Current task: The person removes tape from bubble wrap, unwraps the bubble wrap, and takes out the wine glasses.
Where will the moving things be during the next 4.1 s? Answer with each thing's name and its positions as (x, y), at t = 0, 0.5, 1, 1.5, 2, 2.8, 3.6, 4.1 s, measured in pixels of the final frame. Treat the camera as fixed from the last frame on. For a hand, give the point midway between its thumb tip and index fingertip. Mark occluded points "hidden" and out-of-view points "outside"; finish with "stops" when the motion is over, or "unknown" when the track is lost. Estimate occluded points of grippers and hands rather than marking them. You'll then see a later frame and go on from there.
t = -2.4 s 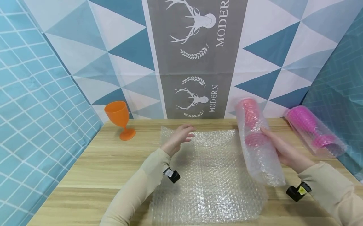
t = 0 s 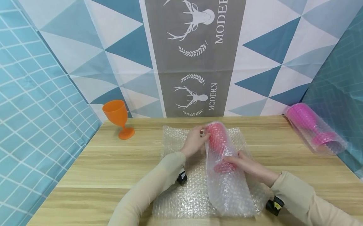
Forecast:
right hand: (224, 160) (225, 136) (216, 129) (213, 132) stops

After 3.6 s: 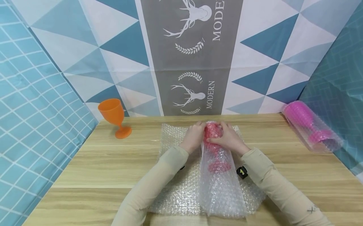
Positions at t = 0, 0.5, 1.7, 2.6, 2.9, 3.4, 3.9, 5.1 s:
left hand: (202, 128) (202, 128) (195, 128) (190, 133) (190, 133) (189, 133) (188, 134) (183, 135)
right hand: (209, 132) (208, 132) (212, 130) (212, 129) (211, 128) (207, 134) (205, 138) (214, 132)

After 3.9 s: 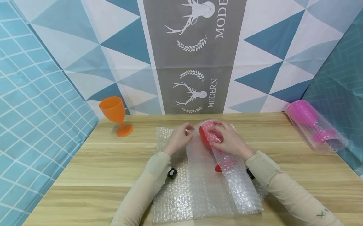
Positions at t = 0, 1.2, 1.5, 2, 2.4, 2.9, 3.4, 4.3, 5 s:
red plastic wine glass: (214, 142) (215, 141) (217, 141) (219, 140) (219, 140) (222, 140) (223, 139) (225, 140) (226, 142)
clear bubble wrap sheet: (219, 170) (216, 172) (216, 172) (217, 172) (217, 172) (217, 172) (216, 173) stops
left hand: (190, 133) (185, 134) (184, 134) (180, 136) (179, 137) (178, 138) (177, 138) (177, 138) (176, 142)
right hand: (206, 137) (216, 131) (221, 130) (224, 130) (225, 130) (230, 130) (234, 130) (235, 132) (237, 132)

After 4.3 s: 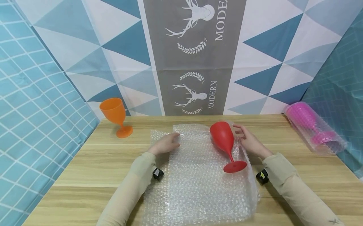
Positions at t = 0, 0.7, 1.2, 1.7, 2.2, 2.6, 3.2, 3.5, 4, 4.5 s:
red plastic wine glass: (225, 142) (226, 143) (218, 144) stops
left hand: (176, 140) (176, 143) (175, 142) (175, 143) (171, 140) (162, 135) (174, 122) (196, 123) (209, 128) (216, 131)
right hand: (234, 133) (237, 134) (239, 136) (240, 138) (239, 135) (237, 137) (240, 136) stops

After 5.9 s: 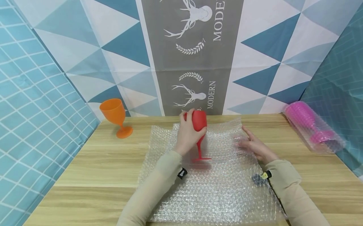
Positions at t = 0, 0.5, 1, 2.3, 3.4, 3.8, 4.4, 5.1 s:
red plastic wine glass: (198, 131) (183, 124) (162, 120) (110, 118) (95, 130) stops
left hand: (197, 118) (181, 112) (159, 109) (102, 111) (86, 125) (87, 126) (85, 124) (97, 114)
right hand: (240, 135) (239, 135) (240, 135) (239, 136) (239, 136) (239, 136) (239, 137) (259, 127)

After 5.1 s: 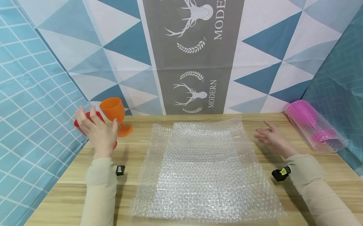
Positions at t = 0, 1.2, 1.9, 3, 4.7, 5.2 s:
pink wine glass in bubble wrap: (315, 126) (313, 124) (309, 126) (309, 129) hidden hidden
left hand: (99, 112) (165, 119) (181, 125) (190, 130) (186, 127) (185, 127)
right hand: (260, 126) (313, 119) (312, 124) (316, 127) unknown

